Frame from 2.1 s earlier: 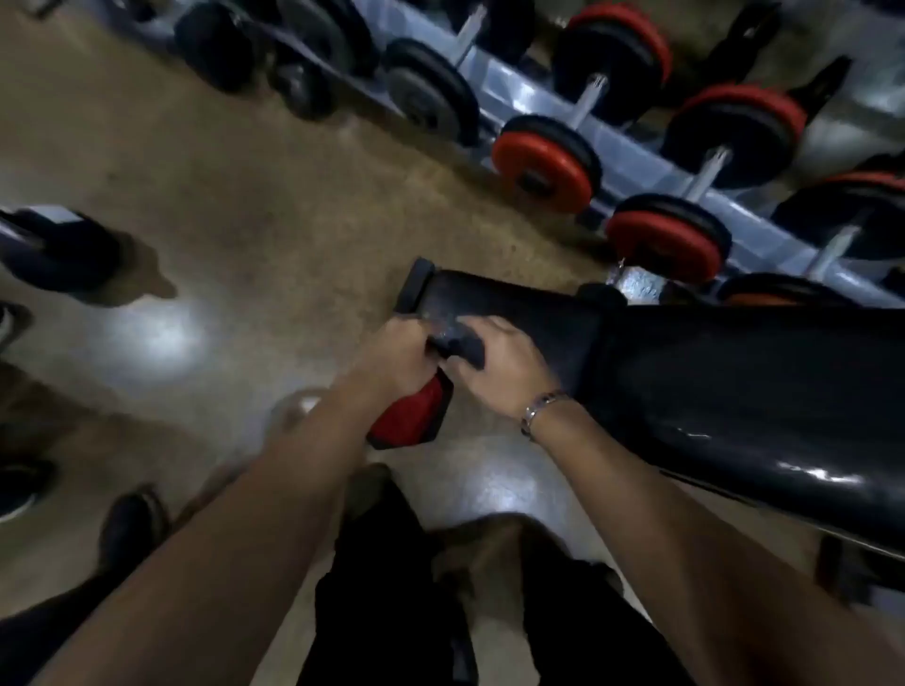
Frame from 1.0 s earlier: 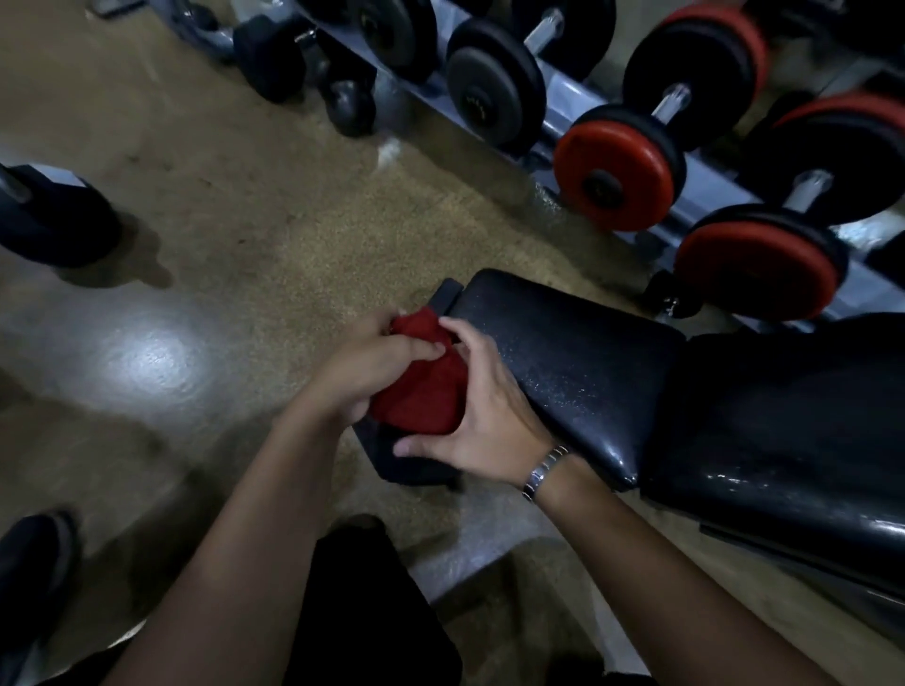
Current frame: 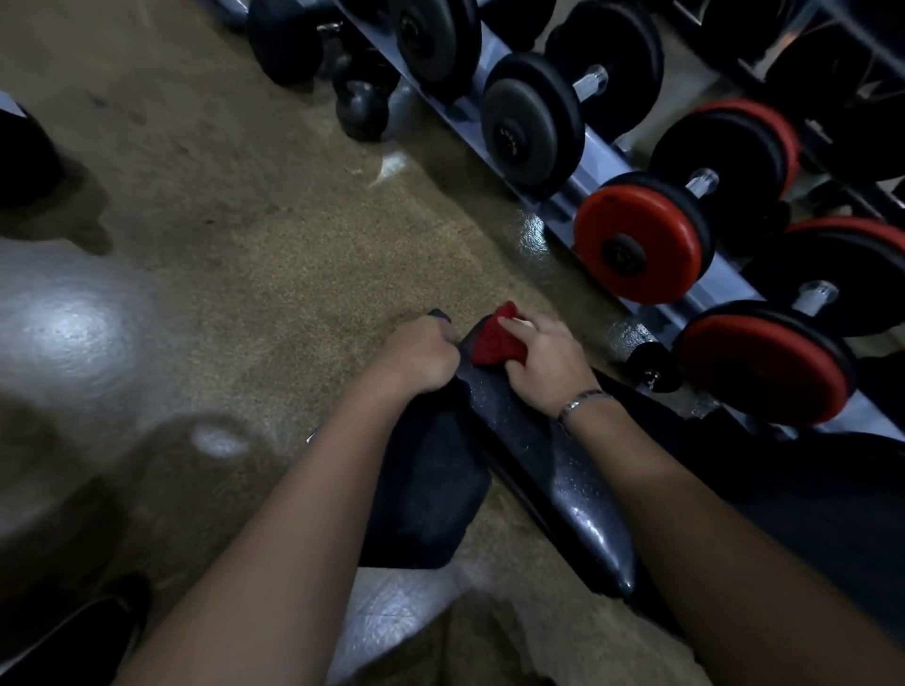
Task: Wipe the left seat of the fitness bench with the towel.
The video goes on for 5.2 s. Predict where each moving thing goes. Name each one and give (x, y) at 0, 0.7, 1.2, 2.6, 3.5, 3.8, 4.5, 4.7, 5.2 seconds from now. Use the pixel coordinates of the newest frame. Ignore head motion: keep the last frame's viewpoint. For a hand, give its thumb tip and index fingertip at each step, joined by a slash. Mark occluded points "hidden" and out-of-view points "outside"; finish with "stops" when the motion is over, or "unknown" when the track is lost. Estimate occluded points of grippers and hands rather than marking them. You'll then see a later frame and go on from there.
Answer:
red towel: (501, 337) (504, 329) (491, 347) (508, 379) (521, 355) (543, 362) (579, 380) (583, 370) (575, 401)
left hand: (442, 357)/(455, 353) (442, 357)/(467, 349) (444, 359)/(461, 352) (480, 322)/(496, 330) (547, 373)/(541, 343) (536, 375)/(552, 351) (557, 381)/(586, 379) (577, 380)/(605, 371) (537, 406)/(572, 411)
right hand: (513, 366)/(501, 324) (511, 347)/(503, 310) (484, 374)/(480, 343) (486, 351)/(509, 330) (627, 420)/(620, 388) (627, 421)/(615, 394) (628, 464)/(629, 412) stops

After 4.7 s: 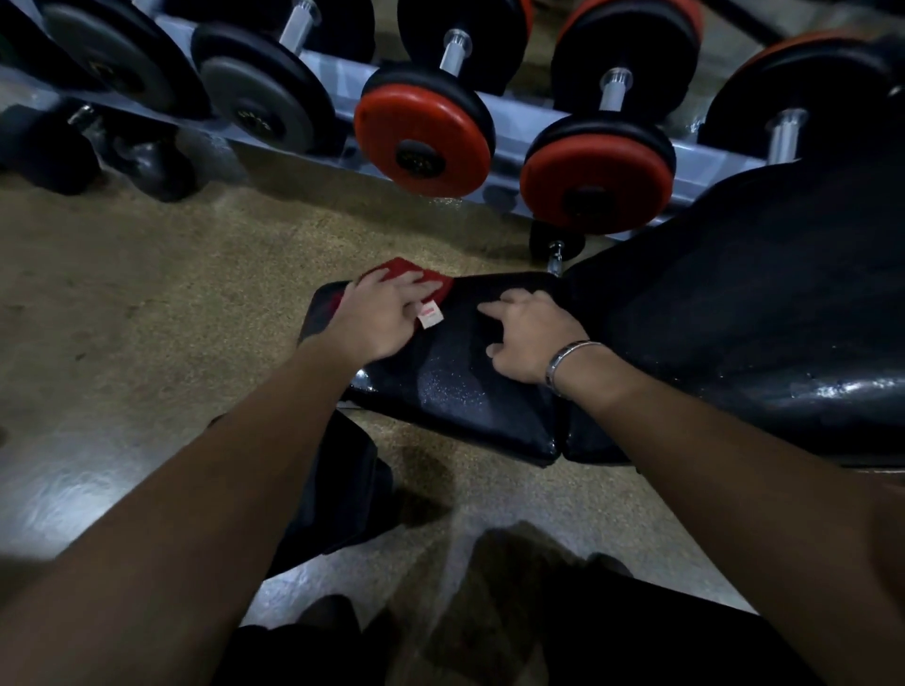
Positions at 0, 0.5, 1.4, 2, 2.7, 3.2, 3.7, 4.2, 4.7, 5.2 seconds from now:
red towel: (399, 290) (399, 322) (397, 348) (401, 369) (443, 320) (433, 295) (483, 311) (487, 312) (505, 289) (519, 297)
left hand: (417, 300)/(441, 277) (388, 346)/(422, 330) (404, 392)/(427, 370) (395, 409)/(415, 402) (446, 335)/(450, 304) (458, 304)/(462, 280) (486, 325)/(508, 300) (479, 320)/(479, 282) (513, 298)/(514, 283) (522, 306)/(529, 285)
right hand: (488, 345)/(481, 297) (489, 344)/(482, 297) (490, 347)/(482, 299) (489, 343)/(482, 295) (493, 349)/(482, 298) (492, 350)/(485, 300) (527, 296)/(514, 286) (499, 319)/(486, 297) (562, 290)/(541, 286) (572, 278)/(553, 280)

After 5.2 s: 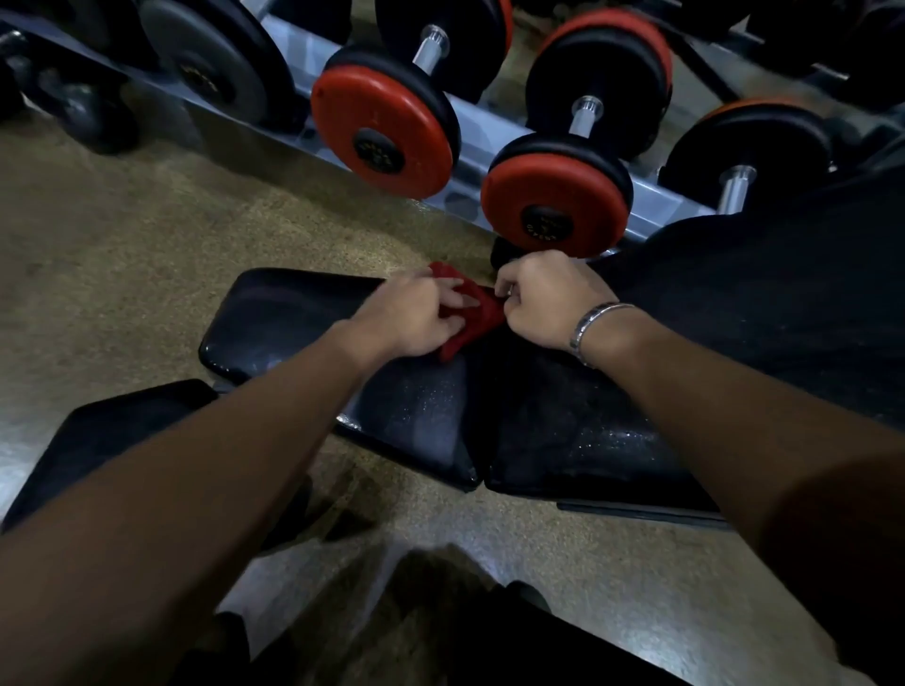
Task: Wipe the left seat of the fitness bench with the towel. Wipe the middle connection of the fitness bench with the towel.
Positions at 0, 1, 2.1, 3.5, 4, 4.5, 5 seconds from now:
red towel: (461, 310) (464, 294) (467, 329) (454, 362) (424, 369) (412, 346) (383, 388)
left hand: (462, 319)/(473, 298) (489, 334)/(504, 328) (470, 353)/(491, 346) (451, 387)/(476, 386) (363, 336)/(391, 328) (297, 326)/(335, 296) (318, 354)/(337, 310)
right hand: (514, 297)/(496, 297) (536, 312)/(532, 292) (541, 312)/(533, 293) (533, 311)/(534, 296) (425, 416)/(426, 367) (428, 374)/(407, 351) (413, 417)/(381, 408)

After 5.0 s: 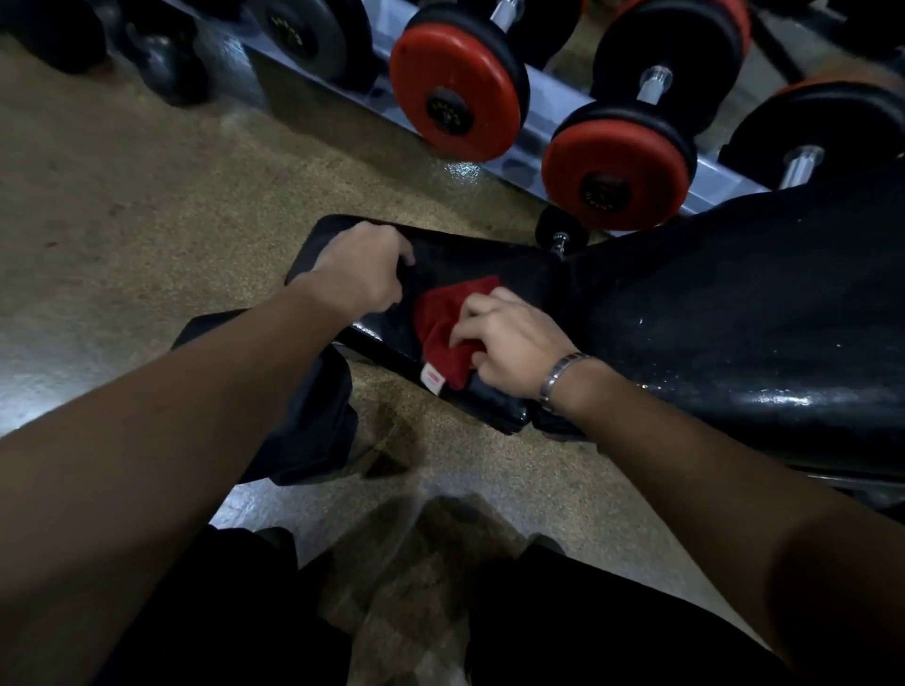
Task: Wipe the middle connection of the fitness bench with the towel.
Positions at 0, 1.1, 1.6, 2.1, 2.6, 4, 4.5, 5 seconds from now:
red towel: (451, 327) (492, 369) (498, 377) (530, 348) (546, 348) (581, 325) (598, 267) (612, 248)
left hand: (391, 295)/(409, 257) (454, 311)/(488, 284) (468, 314)/(512, 295) (493, 328)/(532, 303) (579, 371)/(562, 338) (577, 359)/(603, 329) (611, 284)/(622, 250) (599, 274)/(628, 247)
right hand: (477, 354)/(448, 345) (490, 417)/(480, 378) (504, 400)/(488, 370) (537, 359)/(528, 332) (746, 244)/(729, 235) (785, 243)/(773, 228) stops

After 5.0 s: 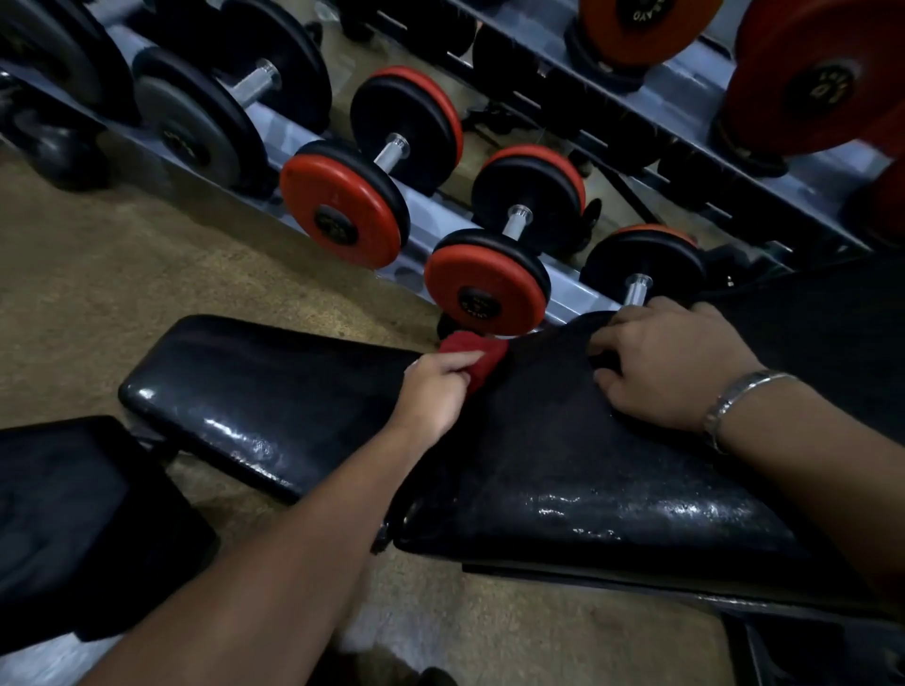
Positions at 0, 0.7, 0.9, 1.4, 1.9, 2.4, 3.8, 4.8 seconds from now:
red towel: (471, 358) (497, 353) (477, 364) (514, 370) (504, 392) (514, 411) (533, 477) (563, 474)
left hand: (460, 382)/(485, 357) (491, 372)/(519, 351) (469, 375)/(492, 353) (516, 398)/(551, 371) (492, 415)/(527, 392) (511, 445)/(554, 425) (523, 520)/(581, 516) (610, 510)/(606, 453)
right hand: (589, 363)/(583, 347) (592, 364)/(587, 347) (591, 365)/(585, 348) (596, 367)/(587, 354) (602, 373)/(599, 356) (597, 373)/(594, 354) (642, 487)/(631, 469) (645, 480)/(639, 458)

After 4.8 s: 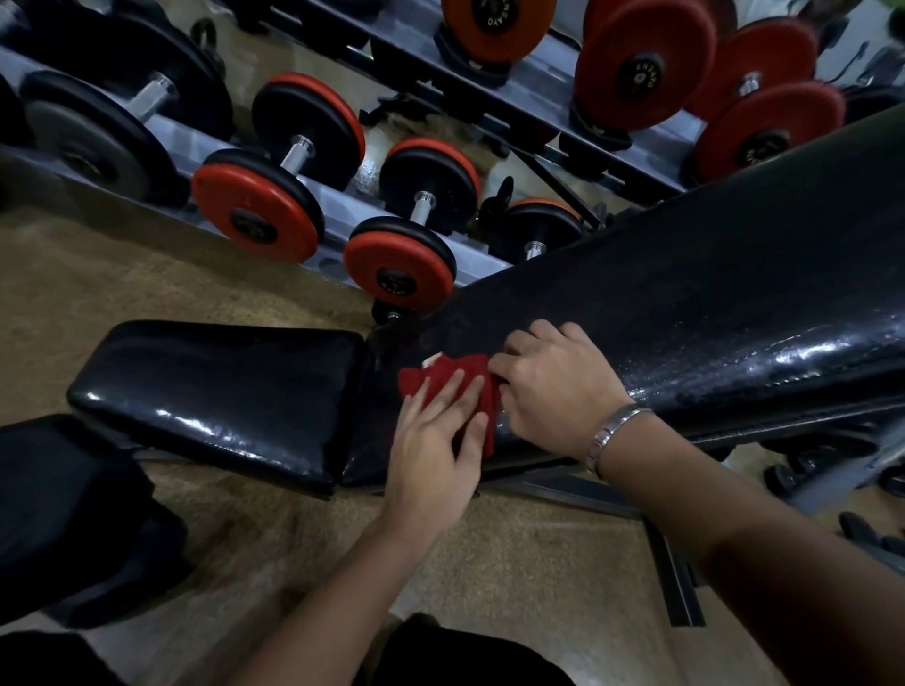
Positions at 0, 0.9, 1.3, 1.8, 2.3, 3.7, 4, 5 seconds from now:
red towel: (450, 395) (451, 329) (464, 310) (478, 299) (487, 283) (504, 318) (512, 328) (506, 383)
left hand: (482, 413)/(480, 375) (470, 334)/(475, 307) (482, 319)/(494, 294) (487, 312)/(506, 286) (490, 287)/(508, 266) (522, 333)/(548, 295) (527, 346)/(557, 311) (514, 415)/(561, 391)
right hand: (501, 385)/(501, 374) (528, 362)/(530, 352) (531, 372)/(532, 359) (528, 325)/(526, 317) (544, 311)/(541, 303) (595, 307)/(592, 297) (585, 319)/(579, 309) (599, 345)/(587, 330)

